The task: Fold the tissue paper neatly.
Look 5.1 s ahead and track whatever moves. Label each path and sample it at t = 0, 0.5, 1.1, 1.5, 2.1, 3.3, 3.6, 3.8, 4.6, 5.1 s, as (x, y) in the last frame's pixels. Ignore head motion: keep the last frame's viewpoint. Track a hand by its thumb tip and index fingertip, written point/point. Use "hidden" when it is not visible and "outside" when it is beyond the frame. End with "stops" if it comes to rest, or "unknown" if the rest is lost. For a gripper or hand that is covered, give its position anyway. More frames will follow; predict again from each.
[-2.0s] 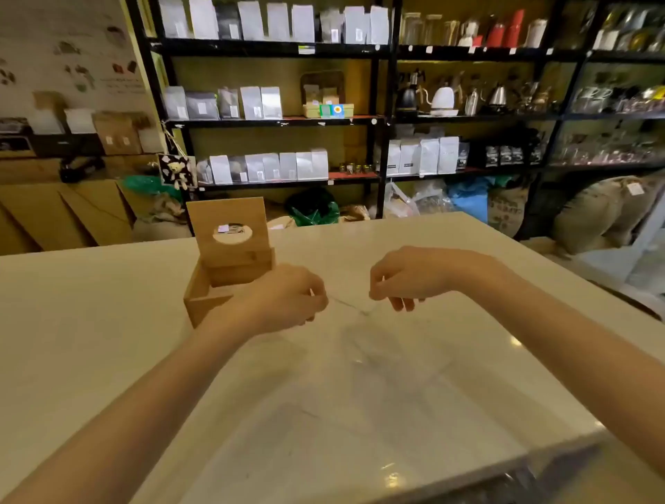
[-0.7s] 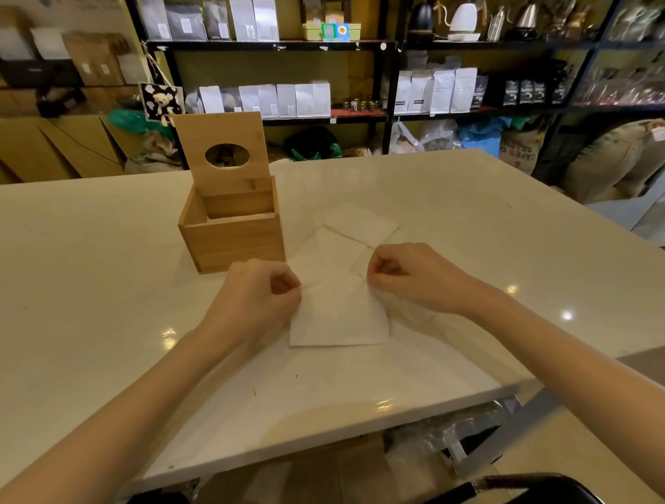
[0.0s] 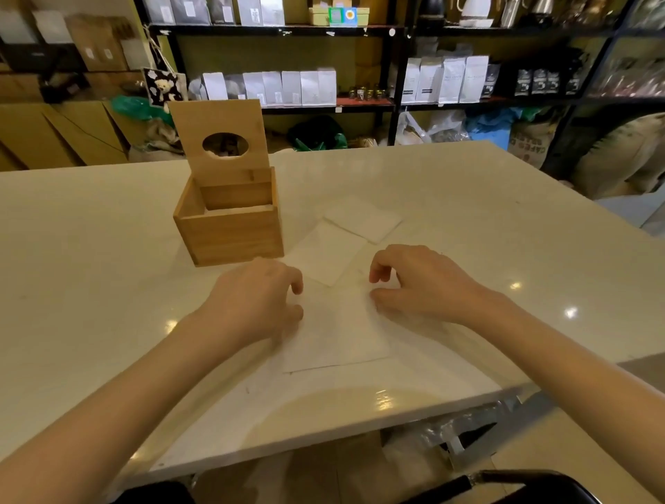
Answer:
white folded tissue: (420, 282) (418, 279) (420, 282) (417, 255) (345, 316) (339, 339) stops
white folded tissue: (326, 253) (326, 253) (326, 253) (326, 253) (326, 253) (326, 253) (326, 253) (326, 253) (325, 257) (337, 238)
left hand: (306, 302)/(306, 284) (406, 236)/(414, 233) (406, 247)/(407, 248) (389, 216)/(390, 217) (309, 275)/(316, 277) (302, 260)/(293, 258) (304, 248)/(292, 248) (303, 247)/(288, 258) (289, 250)/(294, 248) (307, 210)/(302, 207)
right hand: (370, 287)/(369, 275) (468, 273)/(477, 276) (467, 274)/(467, 282) (454, 233)/(443, 230) (372, 285)/(370, 287) (370, 258)/(370, 261) (348, 224)/(343, 227) (333, 213)/(324, 213) (336, 227)/(331, 227) (361, 207)/(360, 207)

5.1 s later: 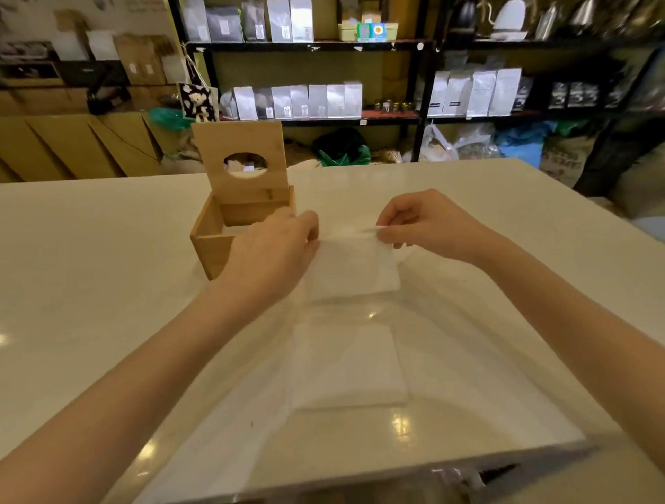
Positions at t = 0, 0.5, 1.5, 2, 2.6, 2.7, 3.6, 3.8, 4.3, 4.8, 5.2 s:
white folded tissue: (351, 266) (355, 336) (350, 357) (347, 377) (347, 377) (347, 377) (347, 377) (347, 377) (347, 377) (347, 377) hidden
white folded tissue: (377, 242) (377, 242) (377, 242) (377, 242) (387, 246) (387, 246) (385, 243) (364, 254) (352, 356) (349, 359) (343, 364)
left hand: (321, 235)/(317, 231) (319, 298)/(322, 304) (317, 335)/(310, 319) (353, 265)/(354, 254) (367, 210)/(378, 206) (366, 213)/(379, 208) (377, 231)/(372, 221) (357, 232)/(355, 234) (329, 326)/(326, 333) (323, 330)/(322, 338) (319, 340)/(312, 320)
right hand: (378, 233)/(376, 234) (390, 305)/(373, 312) (371, 334)/(373, 323) (404, 279)/(408, 283) (415, 231)/(422, 234) (413, 232)/(418, 234) (411, 230)/(404, 236) (396, 245)/(386, 247) (373, 330)/(377, 340) (370, 322)/(382, 339) (366, 341)/(379, 326)

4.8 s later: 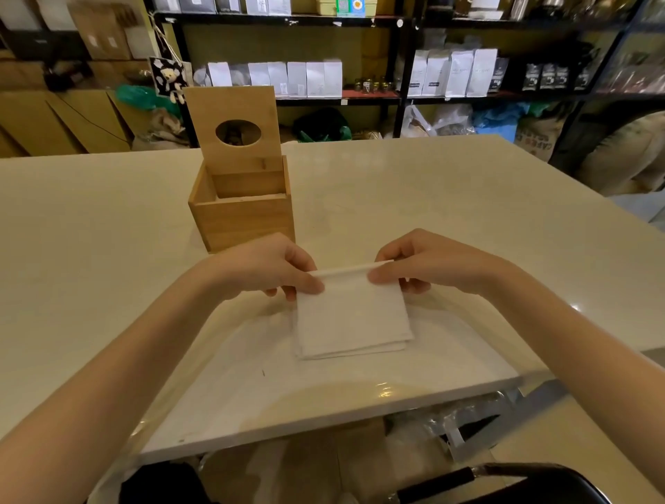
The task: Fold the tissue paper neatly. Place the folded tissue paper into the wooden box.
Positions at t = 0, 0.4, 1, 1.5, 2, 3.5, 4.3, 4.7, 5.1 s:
white folded tissue: (351, 310) (345, 316) (346, 319) (338, 320) (279, 251) (249, 201) (250, 201) (252, 205) (253, 207)
left hand: (325, 287)/(324, 294) (321, 297)/(312, 280) (317, 298)/(320, 284) (310, 297)/(311, 290) (256, 228)/(252, 228) (218, 188)/(218, 187) (214, 211)/(218, 196) (229, 217)/(222, 197) (237, 203)/(229, 194)
right hand: (369, 277)/(380, 292) (365, 295)/(375, 283) (363, 294)/(358, 284) (361, 294)/(358, 289) (307, 222)/(310, 221) (277, 171)/(282, 178) (277, 201)/(282, 194) (276, 204)/(283, 194) (249, 184)/(270, 184)

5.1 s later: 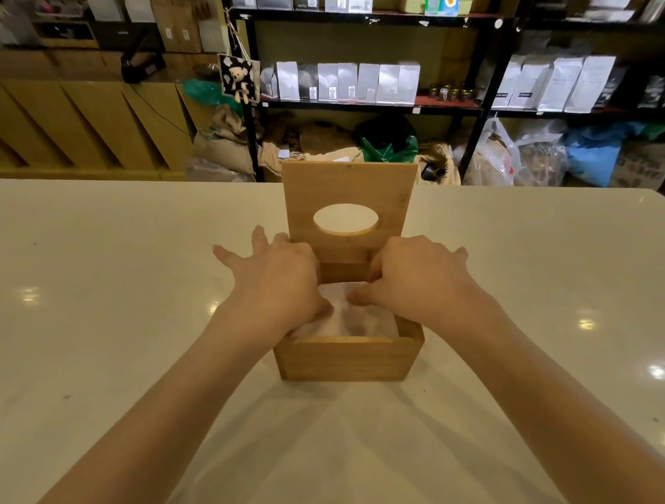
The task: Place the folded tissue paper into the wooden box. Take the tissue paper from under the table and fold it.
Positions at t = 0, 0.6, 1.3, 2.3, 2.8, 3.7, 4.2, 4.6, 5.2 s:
stack of white tissues: hidden hidden hidden (354, 496) (354, 496) (354, 496) (354, 496) (354, 499) outside
left hand: (323, 302)/(311, 280) (297, 302)/(300, 279) (333, 289)/(319, 231) outside unknown
right hand: (346, 285)/(370, 278) (372, 311)/(377, 285) (382, 282)/(385, 227) outside outside outside (385, 495)/(384, 450) (386, 495)/(385, 453) (394, 492)/(397, 464)

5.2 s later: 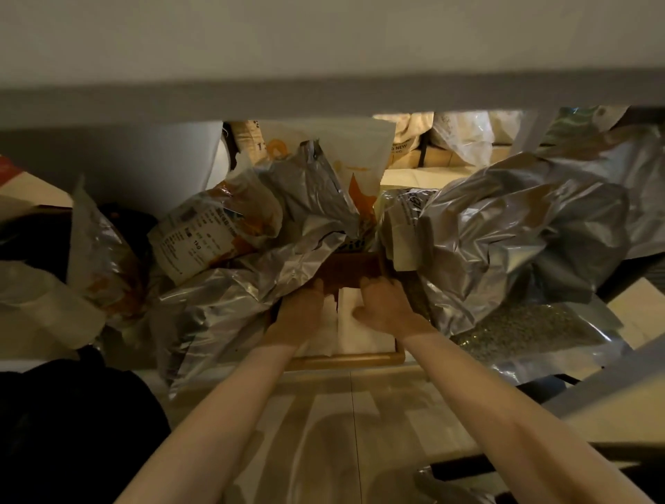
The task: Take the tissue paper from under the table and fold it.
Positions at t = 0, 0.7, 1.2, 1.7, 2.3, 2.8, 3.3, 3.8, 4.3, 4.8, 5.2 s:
stack of white tissues: (318, 326) (327, 421) hidden hidden outside outside outside outside outside outside outside
stack of white tissues: (364, 323) (487, 427) hidden hidden outside outside outside outside outside stops
left hand: (313, 301)/(316, 285) (323, 369)/(338, 358) unknown
right hand: (357, 305)/(361, 285) (444, 365)/(442, 349) unknown

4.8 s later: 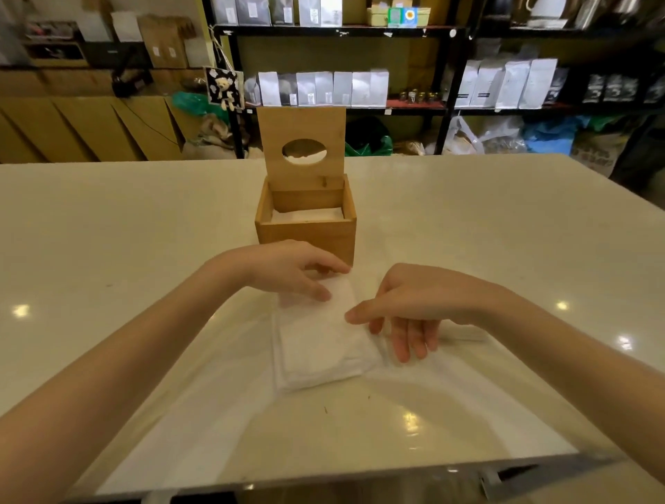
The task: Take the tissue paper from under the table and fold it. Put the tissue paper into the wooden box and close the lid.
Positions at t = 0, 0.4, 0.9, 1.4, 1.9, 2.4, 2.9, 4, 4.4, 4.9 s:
stack of white tissues: (320, 333) (322, 334) (336, 313) (428, 259) (442, 288) (439, 290) (439, 292) (424, 239) (327, 174) (316, 190)
stack of white tissues: (442, 327) (442, 327) (442, 327) (442, 327) (442, 327) (442, 327) (481, 315) (509, 221) (338, 153) (296, 168)
left hand: (334, 295)/(355, 270) (320, 325)/(331, 292) (333, 311)/(349, 278) (397, 234)/(407, 239) (407, 274)/(401, 284) (415, 267)/(388, 259) (423, 288)/(404, 280) (406, 235)/(399, 225) (297, 160)/(291, 165) (290, 176)/(283, 186)
right hand: (343, 315)/(370, 335) (342, 360)/(372, 369) (364, 333)/(382, 326) (455, 247)/(447, 252) (457, 264)/(456, 268) (455, 255)/(453, 258) (454, 288)/(447, 279) (451, 221)/(451, 234) (359, 151)/(347, 161) (332, 174)/(339, 180)

